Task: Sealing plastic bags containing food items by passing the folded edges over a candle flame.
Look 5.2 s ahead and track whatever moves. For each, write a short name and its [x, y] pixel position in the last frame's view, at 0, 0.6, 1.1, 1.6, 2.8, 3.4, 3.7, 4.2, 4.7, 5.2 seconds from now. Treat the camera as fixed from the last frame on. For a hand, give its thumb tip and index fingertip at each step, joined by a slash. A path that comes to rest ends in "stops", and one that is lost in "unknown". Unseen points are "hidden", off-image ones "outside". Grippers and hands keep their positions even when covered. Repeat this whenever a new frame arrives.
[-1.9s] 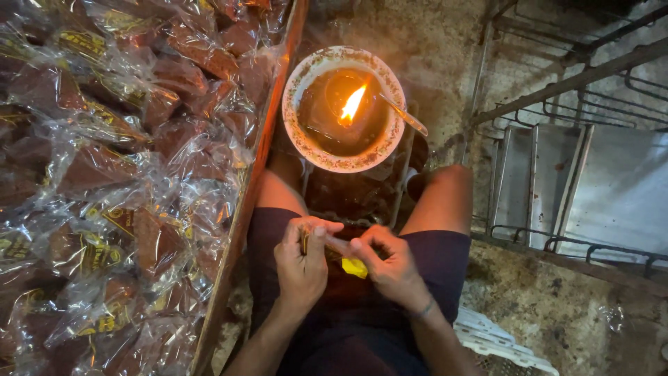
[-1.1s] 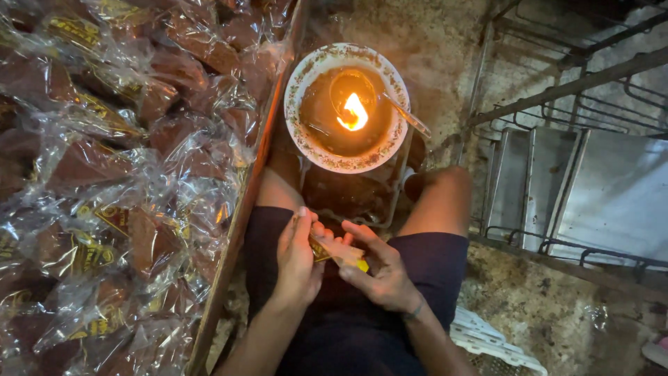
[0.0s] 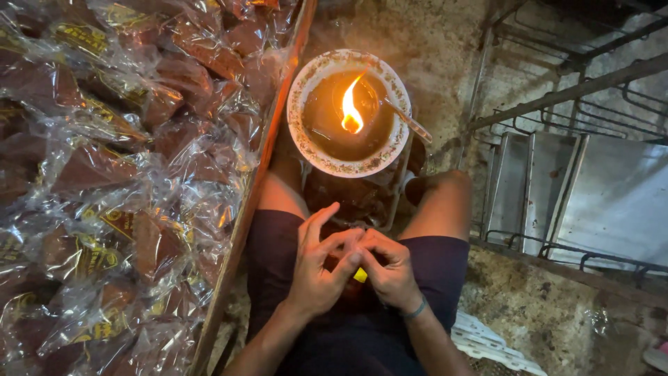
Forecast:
clear bag with brown triangular cake: [344, 259] [346, 260] [349, 282] [329, 291] [359, 247] hidden hidden hidden hidden hidden
clear bag with brown triangular cake: [157, 244] [157, 244] [157, 244] [157, 244] [157, 244] [157, 244] [157, 244] [170, 234] [189, 269] [280, 279]
left hand: [359, 254]/[362, 235] [348, 242]/[352, 246] [348, 255]/[355, 255] [295, 221]/[303, 219] [355, 236]/[358, 229] [342, 242]/[335, 225] [177, 234]/[144, 218] [193, 234]/[136, 225] [216, 265]/[186, 251] [293, 268]/[280, 259]
right hand: [355, 248]/[354, 263] [339, 262]/[326, 258] [349, 263]/[354, 282] [330, 283]/[333, 299] [363, 232]/[364, 269] [385, 221]/[393, 205] [367, 229]/[364, 218] [353, 245]/[348, 236] [375, 223]/[382, 189] [368, 254]/[360, 222]

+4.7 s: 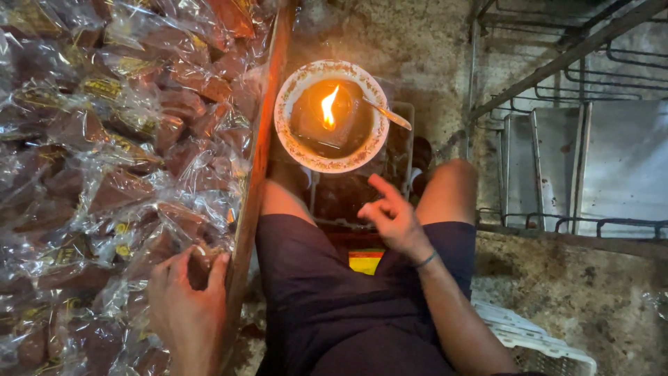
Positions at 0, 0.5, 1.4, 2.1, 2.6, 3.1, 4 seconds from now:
clear bag with brown triangular cake: [200, 263] [273, 259] [367, 250] [348, 245] [398, 292] [357, 230] [352, 245]
left hand: [223, 258]/[198, 249] [284, 249]/[273, 242] [357, 239]/[363, 242] [347, 232]/[319, 199] [287, 231]/[312, 211] [344, 231]/[347, 224] [338, 223]/[338, 235]
right hand: [365, 208]/[371, 178] [357, 234]/[348, 207] [403, 240]/[386, 219] [368, 261]/[354, 248] [405, 235]/[381, 255] [376, 244]/[375, 207] [379, 230]/[382, 231]

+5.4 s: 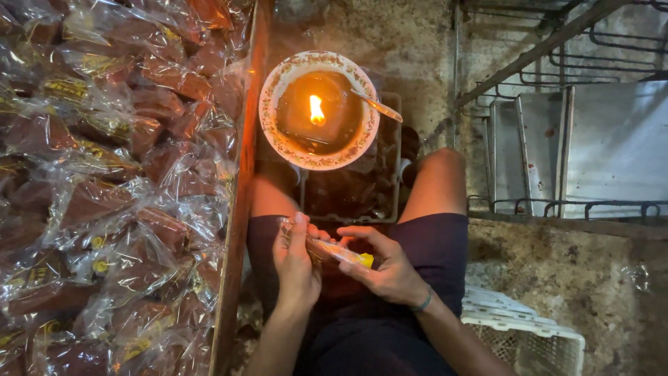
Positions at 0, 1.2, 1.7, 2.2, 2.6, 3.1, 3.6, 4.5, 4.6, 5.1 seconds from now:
clear bag with brown triangular cake: [326, 249] [353, 262] [348, 267] [350, 274] [350, 267] [340, 265] [343, 254] [341, 259] [338, 262] [337, 264]
left hand: [300, 213]/[308, 223] [357, 245]/[362, 241] [345, 237]/[352, 242] [347, 252]/[354, 254] [356, 256]/[362, 249] [311, 232]/[316, 236] [339, 239]/[346, 242] [335, 242]/[344, 248] [332, 241]/[339, 248] [290, 223]/[295, 214]
right hand: [340, 263]/[339, 231] [353, 246]/[360, 263] [341, 261]/[340, 271] [335, 285]/[341, 283] [343, 266]/[336, 250] [334, 285]/[332, 270] [337, 276]/[331, 249] [337, 282]/[329, 259] [331, 287]/[324, 269] [337, 286]/[326, 262]

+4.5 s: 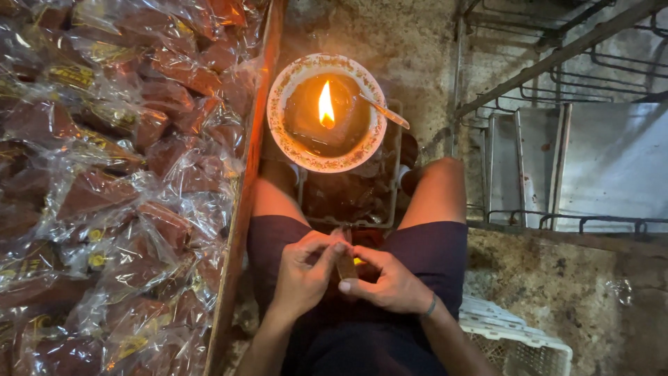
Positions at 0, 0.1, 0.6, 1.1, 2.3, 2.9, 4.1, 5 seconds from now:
clear bag with brown triangular cake: [345, 261] [343, 264] [341, 267] [343, 259] [336, 260] [322, 279] [311, 234] hidden
left hand: [341, 244]/[349, 250] [339, 243]/[344, 250] [297, 223]/[302, 214] [340, 241]/[345, 247] [273, 223]/[277, 218] [321, 244]/[330, 251] [293, 224]/[303, 216] [296, 227]/[299, 224]
right hand: [341, 284]/[332, 261] [336, 289]/[328, 271] [340, 289]/[329, 264] [338, 282]/[329, 243] [337, 282]/[330, 260] [326, 304]/[318, 288] [309, 257]/[303, 243] [333, 225]/[337, 200]

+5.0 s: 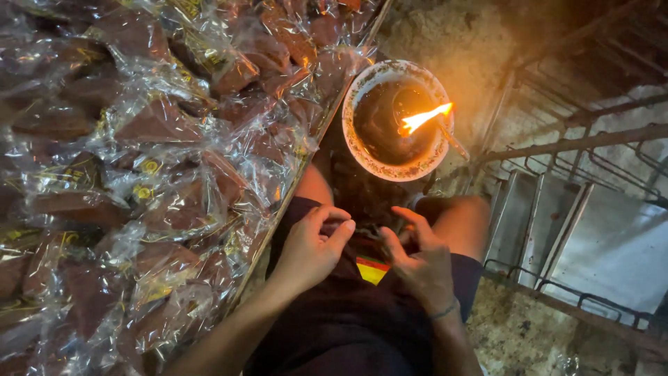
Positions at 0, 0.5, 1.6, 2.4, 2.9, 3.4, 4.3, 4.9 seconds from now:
clear bag with brown triangular cake: hidden [308, 117] [347, 209] [355, 209] [350, 211] [352, 215] [341, 228] [340, 232]
left hand: [351, 225]/[350, 221] [340, 235]/[330, 235] [355, 242]/[366, 232] [346, 215]/[344, 210] [350, 210]/[349, 208] [351, 218]/[347, 220] [319, 191]/[355, 220] [310, 195]/[349, 219]
right hand: [383, 233]/[394, 210] [289, 151]/[299, 127] [400, 196]/[386, 204] [399, 220]/[397, 213] [382, 218]/[379, 209] [381, 220]/[372, 210] [365, 230]/[360, 222] [365, 230]/[359, 234]

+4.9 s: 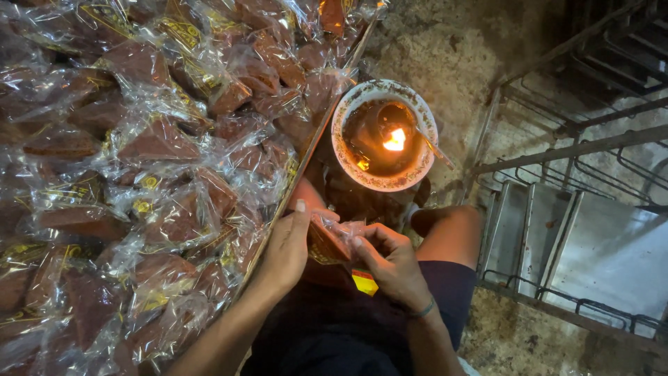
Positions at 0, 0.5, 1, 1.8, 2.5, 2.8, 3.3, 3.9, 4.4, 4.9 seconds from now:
clear bag with brown triangular cake: [330, 238] [339, 232] [343, 237] [347, 240] [348, 232] [341, 226] [347, 241] [316, 243] [342, 243] [372, 240]
left hand: [299, 202]/[337, 225] [333, 215]/[328, 207] [337, 220]/[336, 214] [335, 217]/[339, 216] [354, 223]/[351, 221] [335, 214]/[339, 208] [323, 211]/[334, 236] [284, 199]/[304, 207] [338, 225]/[348, 212] [332, 211]/[331, 235]
right hand: [355, 236]/[349, 240] [381, 229]/[372, 240] [358, 247]/[340, 234] [368, 234]/[344, 224] [383, 224]/[356, 214] [361, 237]/[362, 255] [378, 217]/[396, 215] [337, 253]/[329, 265] [342, 241]/[338, 255] [377, 221]/[379, 232]

